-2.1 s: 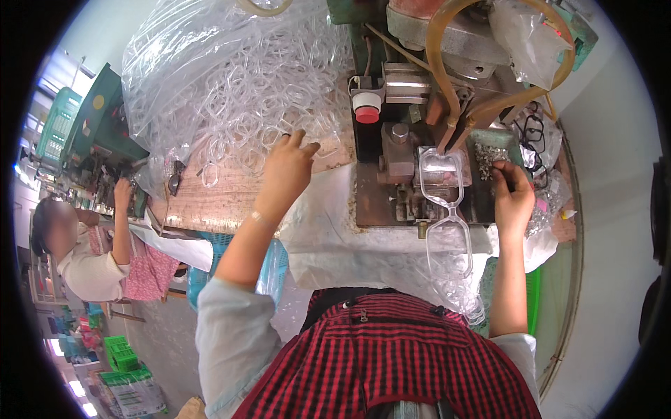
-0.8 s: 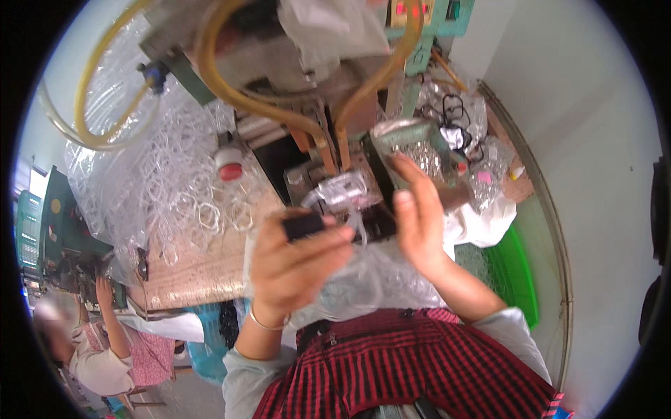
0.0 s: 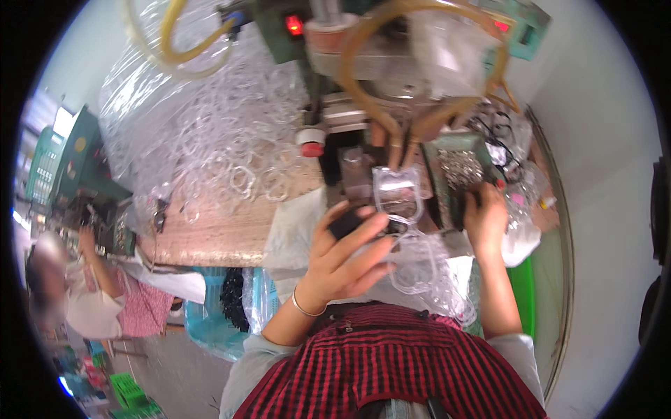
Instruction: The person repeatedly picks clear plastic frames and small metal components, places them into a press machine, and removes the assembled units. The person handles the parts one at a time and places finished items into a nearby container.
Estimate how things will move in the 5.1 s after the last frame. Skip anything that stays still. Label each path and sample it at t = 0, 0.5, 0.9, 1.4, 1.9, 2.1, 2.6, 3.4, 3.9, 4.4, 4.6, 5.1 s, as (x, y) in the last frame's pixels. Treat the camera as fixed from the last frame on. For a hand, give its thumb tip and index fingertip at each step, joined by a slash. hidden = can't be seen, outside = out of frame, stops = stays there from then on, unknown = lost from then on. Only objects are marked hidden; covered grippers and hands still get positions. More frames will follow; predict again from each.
clear plastic eyeglass frame: hidden hidden hidden (210, 144) (292, 204) (234, 180) (348, 269) (408, 227) stops
clear plastic eyeglass frame: hidden hidden hidden hidden hidden hidden hidden hidden hidden (261, 176) (275, 186) (268, 136)
small metal hinge: hidden hidden (429, 161) (402, 157) (401, 167) (397, 163) hidden hidden hidden hidden hidden hidden
small metal hinge: hidden hidden hidden hidden hidden hidden hidden hidden hidden (449, 193) (402, 161) (393, 164)
left hand: (385, 256)/(383, 234) (301, 156)/(298, 150) (262, 156)/(272, 155) (227, 143)/(218, 126) (281, 195)/(316, 194) (220, 151)/(256, 139) (338, 229)/(366, 238) (408, 207)/(429, 234) (268, 186)/(263, 182) (276, 161)/(273, 168) (281, 177)/(285, 176) (263, 152)/(277, 130)
right hand: (470, 195)/(474, 190) (479, 191)/(478, 185) (439, 169)/(434, 158) (410, 160)/(412, 140) (407, 174)/(417, 145) (395, 170)/(421, 129) (412, 202)/(419, 141) (469, 201)/(469, 194) (471, 180)/(471, 175) (457, 199)/(457, 192) (404, 164)/(416, 135) (395, 166)/(411, 123)

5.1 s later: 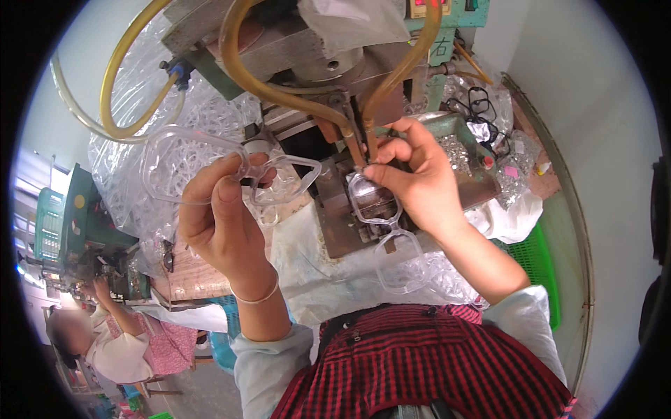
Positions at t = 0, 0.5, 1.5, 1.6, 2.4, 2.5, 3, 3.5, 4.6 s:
clear plastic eyeglass frame: (233, 171) (259, 242) (388, 227) (389, 229) (395, 226) (395, 226) (395, 226) hidden hidden
clear plastic eyeglass frame: hidden hidden hidden hidden hidden hidden (213, 214) (349, 258) (406, 223)
small metal hinge: hidden hidden hidden hidden (469, 173) (474, 180) (377, 165) hidden hidden
left hand: (231, 186)/(240, 163) (262, 248)/(283, 246) (390, 245)/(401, 234) (390, 248)/(400, 234) (219, 214)/(217, 209) (225, 219)/(220, 215) (228, 205)/(223, 200) (339, 237)/(360, 243) (196, 256)/(191, 254)
right hand: (368, 170)/(376, 123) (371, 172)/(385, 125) (452, 180)/(455, 172) (451, 181)/(453, 173) (473, 177)/(472, 170) (474, 184)/(474, 177) (381, 168)/(391, 133) (434, 168)/(432, 150) (464, 166)/(465, 159)

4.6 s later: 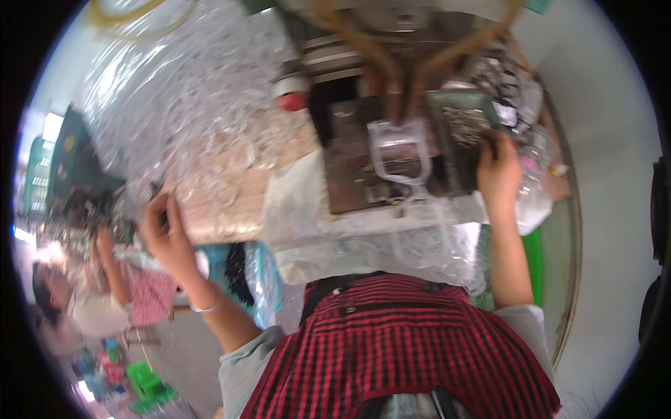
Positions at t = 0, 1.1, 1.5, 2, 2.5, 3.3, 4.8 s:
clear plastic eyeglass frame: hidden (186, 128) (264, 188) (205, 115) (405, 196) (411, 190) (411, 190)
small metal hinge: hidden (493, 154) (400, 117) (393, 116) hidden hidden hidden
left hand: (181, 200)/(176, 198) (186, 115)/(192, 132) (276, 222)/(330, 198) (182, 81)/(248, 64) (411, 187)/(429, 203) (362, 211)/(372, 214) (258, 133)/(265, 112)
right hand: (485, 142)/(488, 136) (495, 157)/(498, 149) (406, 123)/(412, 97) (392, 123)/(415, 82) (465, 134)/(469, 102) (492, 156)/(496, 151) (401, 129)/(420, 78)

